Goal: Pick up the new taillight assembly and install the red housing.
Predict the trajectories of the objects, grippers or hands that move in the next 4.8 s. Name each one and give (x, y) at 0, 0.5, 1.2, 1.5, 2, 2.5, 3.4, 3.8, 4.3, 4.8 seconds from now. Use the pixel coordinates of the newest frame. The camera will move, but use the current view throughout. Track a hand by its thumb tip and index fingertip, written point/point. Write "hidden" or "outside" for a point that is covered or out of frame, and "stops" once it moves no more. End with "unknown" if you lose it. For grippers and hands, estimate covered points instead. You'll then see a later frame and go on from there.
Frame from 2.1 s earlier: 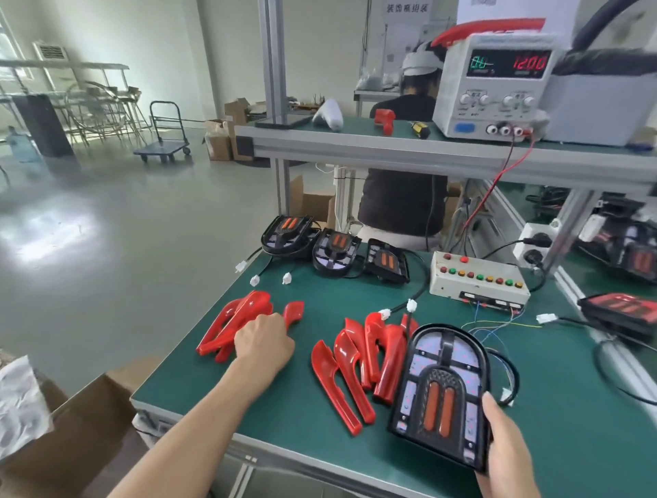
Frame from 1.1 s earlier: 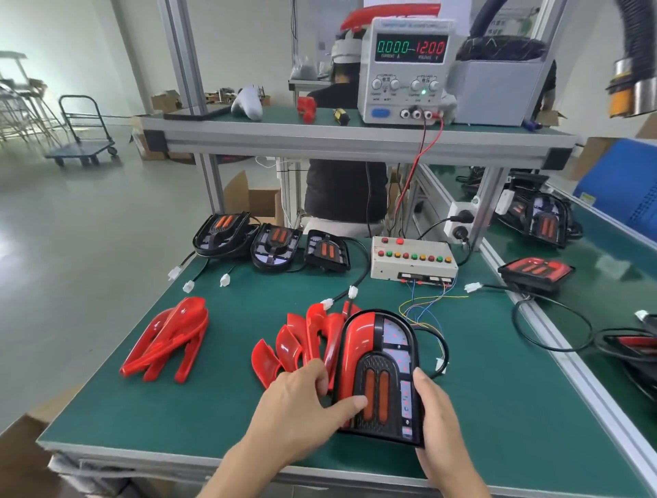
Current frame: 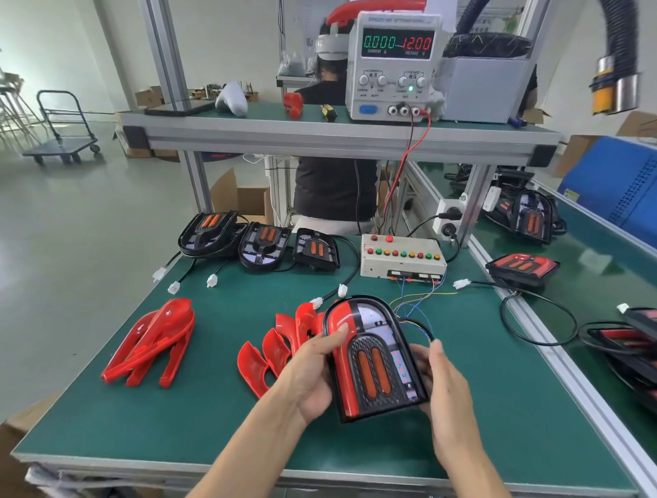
black taillight assembly: (374, 359) (381, 344) (375, 349) (372, 350) (367, 350) stops
red curved housing piece: (342, 349) (349, 339) (342, 348) (340, 347) (335, 346) (333, 346) (332, 351) stops
left hand: (354, 332)/(366, 334) (360, 324)/(366, 314) (338, 311)/(357, 318) (331, 312)/(349, 317) (328, 313)/(344, 319) (327, 311)/(352, 316) (335, 310)/(343, 312) (325, 308)/(339, 310) (328, 310)/(338, 309) (326, 302)/(340, 309)
right hand: (430, 340)/(398, 352) (357, 385)/(357, 383) (350, 399)/(348, 394) (347, 401)/(343, 400) (345, 398)/(342, 400) (342, 400)/(344, 403) (342, 404)/(341, 407) (339, 406)/(338, 406) (340, 399)/(339, 397) (342, 403)/(340, 403)

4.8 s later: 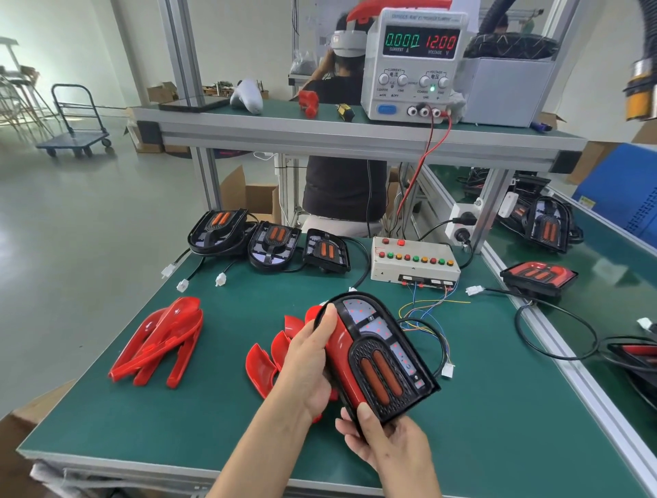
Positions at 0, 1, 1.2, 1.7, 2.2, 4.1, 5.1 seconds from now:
black taillight assembly: (377, 358) (386, 365) (390, 365) (388, 374) (396, 366) hidden (403, 383)
red curved housing piece: (341, 356) (363, 337) (367, 337) (369, 345) (375, 335) hidden (377, 360)
red curved housing piece: hidden (334, 329) (334, 329) (334, 329) (334, 329) hidden (428, 359)
left hand: (339, 307)/(353, 315) (372, 336)/(379, 345) (370, 345)/(378, 346) (366, 351)/(376, 353) (364, 368)/(373, 355) unknown
right hand: (353, 413)/(351, 412) (365, 292)/(372, 309) (372, 302)/(373, 309) (377, 314)/(370, 319) (394, 298)/(385, 317) unknown

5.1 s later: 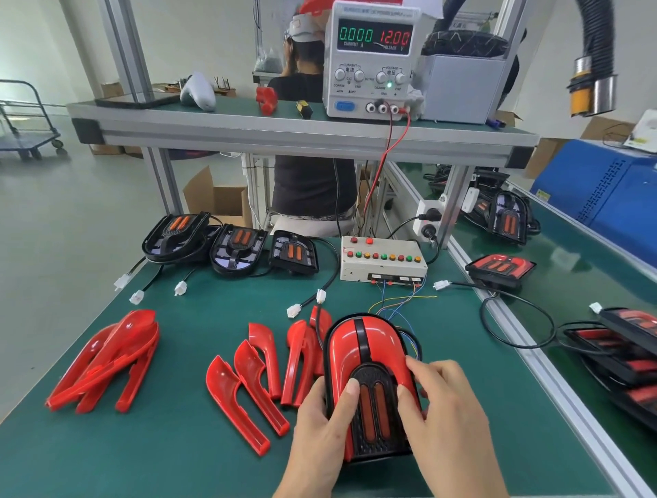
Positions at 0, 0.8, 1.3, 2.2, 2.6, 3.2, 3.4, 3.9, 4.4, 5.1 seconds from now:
black taillight assembly: (370, 386) (367, 387) (358, 384) (366, 384) (366, 396) (369, 397) (368, 397) (370, 400) (375, 388) (373, 393)
red curved housing piece: (343, 365) (340, 368) (329, 368) (334, 368) (328, 389) (332, 391) (332, 391) (334, 394) (339, 386) (335, 387)
left hand: (358, 382)/(362, 373) (358, 381)/(359, 370) (352, 375)/(353, 365) (358, 367)/(363, 371) (358, 305)/(342, 335) (363, 325)/(361, 343) (361, 320)/(359, 340) (362, 339)/(360, 344) (353, 332)/(359, 335) (347, 333)/(355, 337)
right hand: (395, 388)/(399, 357) (396, 407)/(403, 377) (390, 391)/(383, 349) (400, 377)/(387, 354) (396, 387)/(386, 354) (403, 378)/(389, 351) (403, 376)/(388, 351) (409, 377)/(392, 356) (415, 387)/(401, 366) (418, 386)/(404, 363)

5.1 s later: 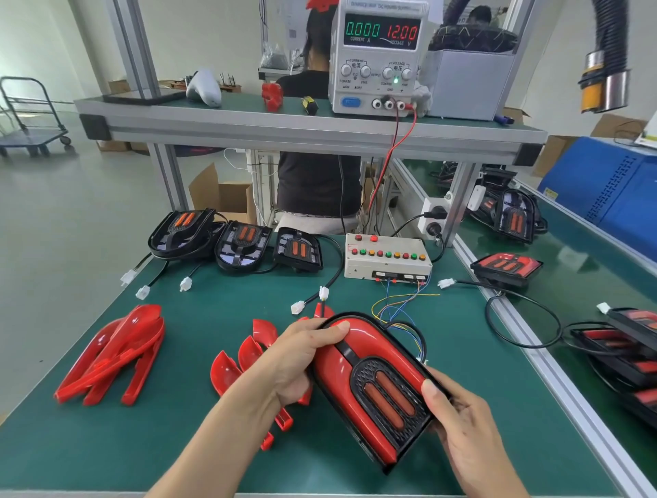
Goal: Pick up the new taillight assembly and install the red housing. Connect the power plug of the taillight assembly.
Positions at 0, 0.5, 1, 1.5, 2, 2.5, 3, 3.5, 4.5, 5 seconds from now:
black taillight assembly: (376, 390) (402, 367) (395, 399) (476, 406) (498, 394) (487, 380) (504, 384) stops
red curved housing piece: (338, 384) (374, 356) (361, 377) (450, 387) (471, 371) (465, 362) (481, 355) stops
red curved housing piece: (397, 359) (424, 345) (421, 379) (499, 386) (530, 381) (508, 365) (518, 378) stops
white taillight plug on black cable: (323, 294) (323, 294) (323, 294) (324, 295) (358, 300) (349, 304) (405, 302) (443, 337) (404, 337) (402, 334)
white test connector with colored wires: hidden hidden (427, 357) (427, 357) (427, 357) (427, 357) (427, 357) (408, 346) (401, 327) (397, 326)
left hand: (351, 330)/(359, 334) (377, 340)/(368, 334) (383, 391)/(376, 369) (369, 325)/(341, 317) (363, 344)/(345, 301) (399, 400)/(373, 345) (409, 402)/(406, 367) (420, 348)/(406, 353) (407, 320)/(412, 331) (402, 328)/(413, 338)
right hand: (421, 384)/(408, 361) (444, 391)/(420, 379) (450, 394)/(422, 387) (499, 419)/(494, 420) (519, 401)/(519, 400) (516, 369)/(511, 391) (409, 311)/(401, 311) (445, 343)/(440, 371) (399, 337)/(404, 350) (398, 334)/(404, 344)

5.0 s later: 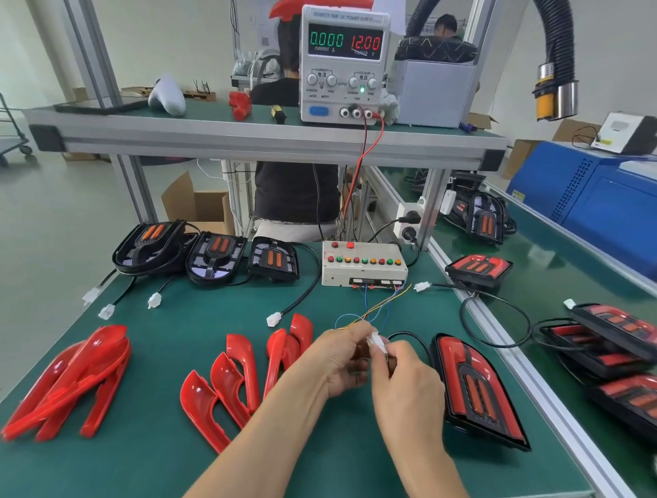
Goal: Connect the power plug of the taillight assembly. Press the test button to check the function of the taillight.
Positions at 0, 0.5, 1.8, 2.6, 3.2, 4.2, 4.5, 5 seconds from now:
black taillight assembly: (478, 390) (478, 390) (478, 390) (447, 373) (452, 366) stops
red curved housing piece: (452, 372) (452, 372) (452, 372) (421, 359) (425, 352) stops
red curved housing piece: (494, 378) (494, 378) (494, 378) (472, 361) (478, 357) stops
white taillight plug on black cable: (378, 343) (364, 344) (335, 341) stops
white test connector with colored wires: (373, 335) (364, 335) (335, 330) stops
left hand: (378, 336)/(388, 346) (345, 291)/(343, 315) (330, 280)/(332, 268) (330, 282)/(333, 267) (329, 280)/(334, 265) (329, 280)/(335, 262) (331, 279)/(338, 257) (339, 277)/(346, 253)
right hand: (374, 343)/(381, 352) (365, 351)/(358, 366) (450, 365)/(443, 354) (463, 379)/(460, 387) (471, 376)/(466, 379) (473, 375)/(471, 377) (475, 374)/(468, 378) (476, 372)/(468, 373)

